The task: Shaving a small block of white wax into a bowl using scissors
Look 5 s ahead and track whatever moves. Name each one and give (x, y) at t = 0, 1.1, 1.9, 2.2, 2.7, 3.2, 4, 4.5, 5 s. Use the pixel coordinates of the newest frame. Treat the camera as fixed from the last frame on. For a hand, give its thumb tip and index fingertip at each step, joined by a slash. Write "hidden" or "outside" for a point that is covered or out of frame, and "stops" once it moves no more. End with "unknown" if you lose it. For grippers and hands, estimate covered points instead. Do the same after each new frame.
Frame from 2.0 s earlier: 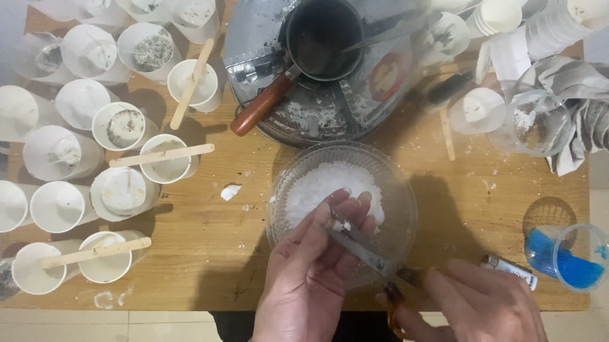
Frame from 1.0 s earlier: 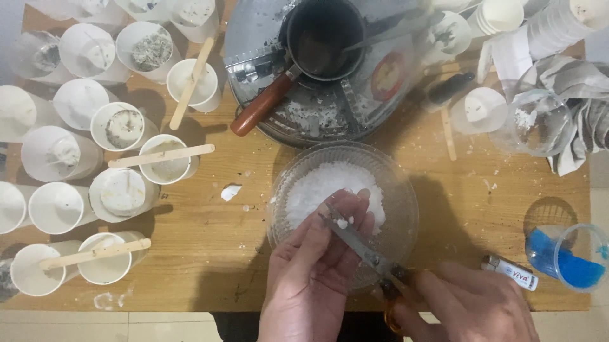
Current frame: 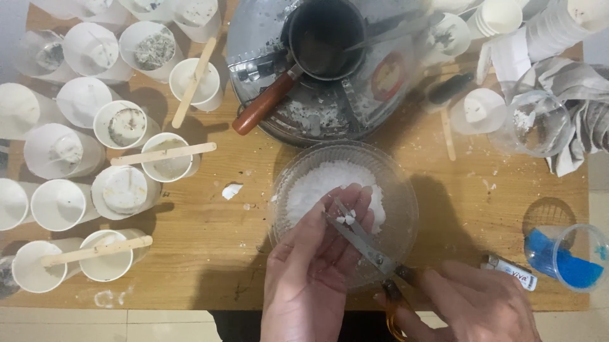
scissors with amber handles: (386, 267) (379, 292) (385, 282) (389, 280) (392, 279) (393, 279) (396, 275) stops
small crumbly white wax piece: (345, 219) (341, 230) (327, 250) (332, 250) (333, 249) (334, 246) (343, 243) stops
left hand: (318, 184)/(357, 161) (296, 171)/(353, 148) (251, 211)/(347, 183) (248, 207)/(352, 184) (234, 209)/(353, 182) (235, 207)/(352, 180) (237, 202)/(351, 171) (246, 199)/(362, 174) (245, 200)/(360, 172)
right hand: (383, 322)/(406, 327) (401, 341)/(421, 337) (393, 292)/(443, 317) (400, 297)/(451, 308) (403, 296)/(457, 311) (410, 291)/(456, 312) (409, 292)/(454, 306) (406, 298)/(443, 304) (412, 288)/(452, 306)

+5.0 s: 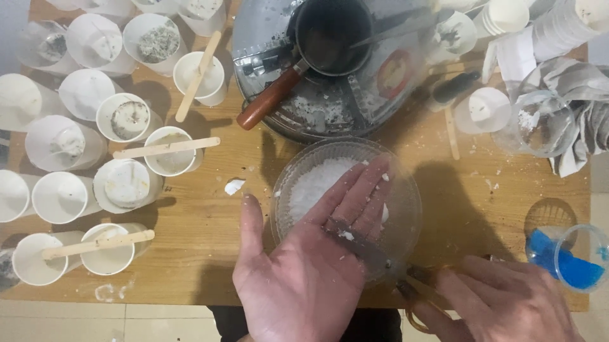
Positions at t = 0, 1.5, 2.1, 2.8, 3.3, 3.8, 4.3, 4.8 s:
scissors with amber handles: (397, 271) (397, 270) (395, 288) (396, 272) (395, 271) (395, 278) (409, 321) (391, 284)
small crumbly white wax piece: (346, 235) (346, 231) (343, 235) (340, 234) (340, 232) (342, 236) (330, 240) (339, 239)
left hand: (249, 193)/(365, 167) (242, 195)/(357, 163) (241, 193)/(358, 162) (231, 196)/(356, 158) (237, 193)/(356, 160) (233, 192)/(351, 159) (227, 193)/(351, 163) (233, 193)/(360, 159)
right hand: (414, 284)/(454, 302) (421, 286)/(458, 307) (415, 310)/(461, 324) (405, 285)/(452, 306) (405, 291)/(444, 300) (404, 296)/(458, 311) (434, 338)/(451, 328) (399, 307)/(453, 320)

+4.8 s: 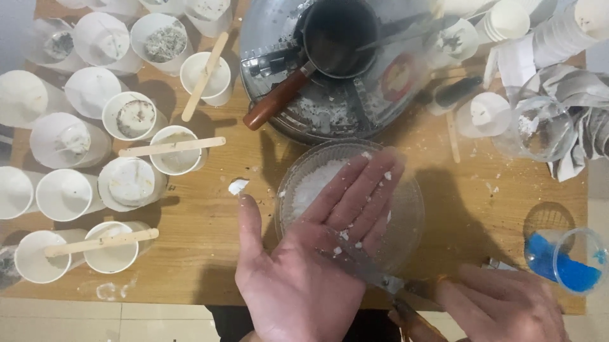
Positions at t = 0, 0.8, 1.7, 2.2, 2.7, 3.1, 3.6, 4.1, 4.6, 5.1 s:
scissors with amber handles: (393, 285) (391, 280) (397, 278) (396, 278) (395, 276) (396, 277) (408, 314) (387, 278) (387, 277) (389, 282)
left hand: (239, 193)/(365, 161) (240, 192)/(366, 161) (229, 191)/(345, 143) (234, 189)/(349, 145) (231, 185)/(350, 146) (231, 184)/(350, 143) (234, 181)/(361, 152) (237, 181)/(365, 146) (235, 182)/(366, 147) (254, 175)/(370, 150)
right hand: (401, 308)/(455, 321) (403, 293)/(449, 310) (409, 294)/(457, 315) (403, 297)/(444, 307) (408, 295)/(455, 305) (406, 298)/(456, 306) (451, 334)/outside (399, 292)/(436, 309) (404, 293)/(441, 310) (408, 306)/(444, 310)

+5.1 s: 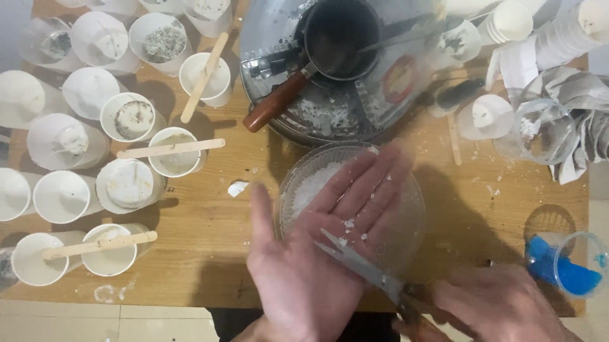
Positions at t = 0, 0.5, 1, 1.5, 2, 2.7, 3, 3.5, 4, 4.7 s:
scissors with amber handles: (391, 287) (456, 308) (468, 286) (470, 293) (459, 278) (449, 272) (420, 258) (423, 272) (409, 269) (485, 258)
rounded white wax block: hidden hidden hidden hidden (363, 238) (345, 217) (341, 217) hidden hidden (567, 163)
left hand: (257, 180)/(374, 156) (374, 235)/(393, 213) (375, 217)/(367, 209) (360, 221)/(385, 188) (398, 237)/(390, 238) (350, 190)/(368, 216) (350, 177)/(365, 200) outside/(608, 119) (574, 114)/(592, 126) (299, 191)/(295, 171)
right hand: (410, 312)/(446, 317) (482, 315)/(466, 320) (464, 317)/(511, 322) (451, 297)/(469, 308) (464, 312)/(489, 333) (447, 307)/(471, 321) (406, 286)/(434, 295) (416, 297)/(446, 309) (414, 283)/(434, 296) (461, 271)/(456, 298)

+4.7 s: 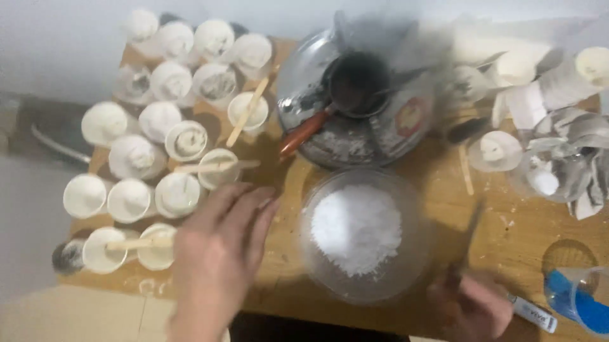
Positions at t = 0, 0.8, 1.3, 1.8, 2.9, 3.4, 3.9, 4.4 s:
scissors with amber handles: (461, 261) (418, 253) (415, 249) (421, 253) (378, 274) (376, 274) (380, 274) (376, 278)
flat white wax chip: hidden (238, 214) (235, 211) (277, 243) (323, 232) (319, 233) (319, 228) (320, 233)
left hand: (279, 202)/(275, 186) (238, 219)/(231, 219) (236, 219)/(231, 210) (249, 201)/(298, 186) (250, 189)/(355, 163) (240, 191)/(345, 158) (239, 189)/(341, 155) (239, 193)/(340, 155)
right hand: (440, 275)/(438, 302) (401, 276)/(418, 300) (399, 275)/(422, 297) (404, 280)/(428, 305) (398, 297)/(431, 317) (387, 301)/(412, 306) (396, 294)/(429, 314) (391, 310)/(420, 309)

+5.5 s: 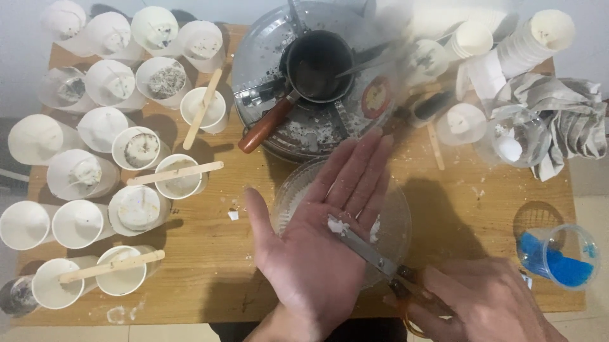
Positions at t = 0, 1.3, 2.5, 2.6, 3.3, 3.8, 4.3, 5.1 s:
scissors with amber handles: (388, 269) (401, 267) (412, 264) (413, 265) (441, 290) (430, 296) (431, 298) (455, 302)
flat white wax chip: (337, 226) (333, 236) (353, 229) (353, 229) hidden hidden hidden hidden
left hand: (244, 186)/(359, 145) (293, 164)/(363, 173) (297, 175)/(383, 179) (303, 176)/(379, 179) (386, 261)/(378, 216) (366, 259)/(369, 236) (366, 266)/(369, 245) (361, 250)/(362, 238)
right hand: (404, 296)/(429, 298) (431, 290)/(475, 295) (441, 284)/(479, 296) (439, 287)/(477, 296) (449, 320)/(488, 312) (450, 328)/(456, 312) (432, 327)/(489, 311) (457, 327)/(473, 319)

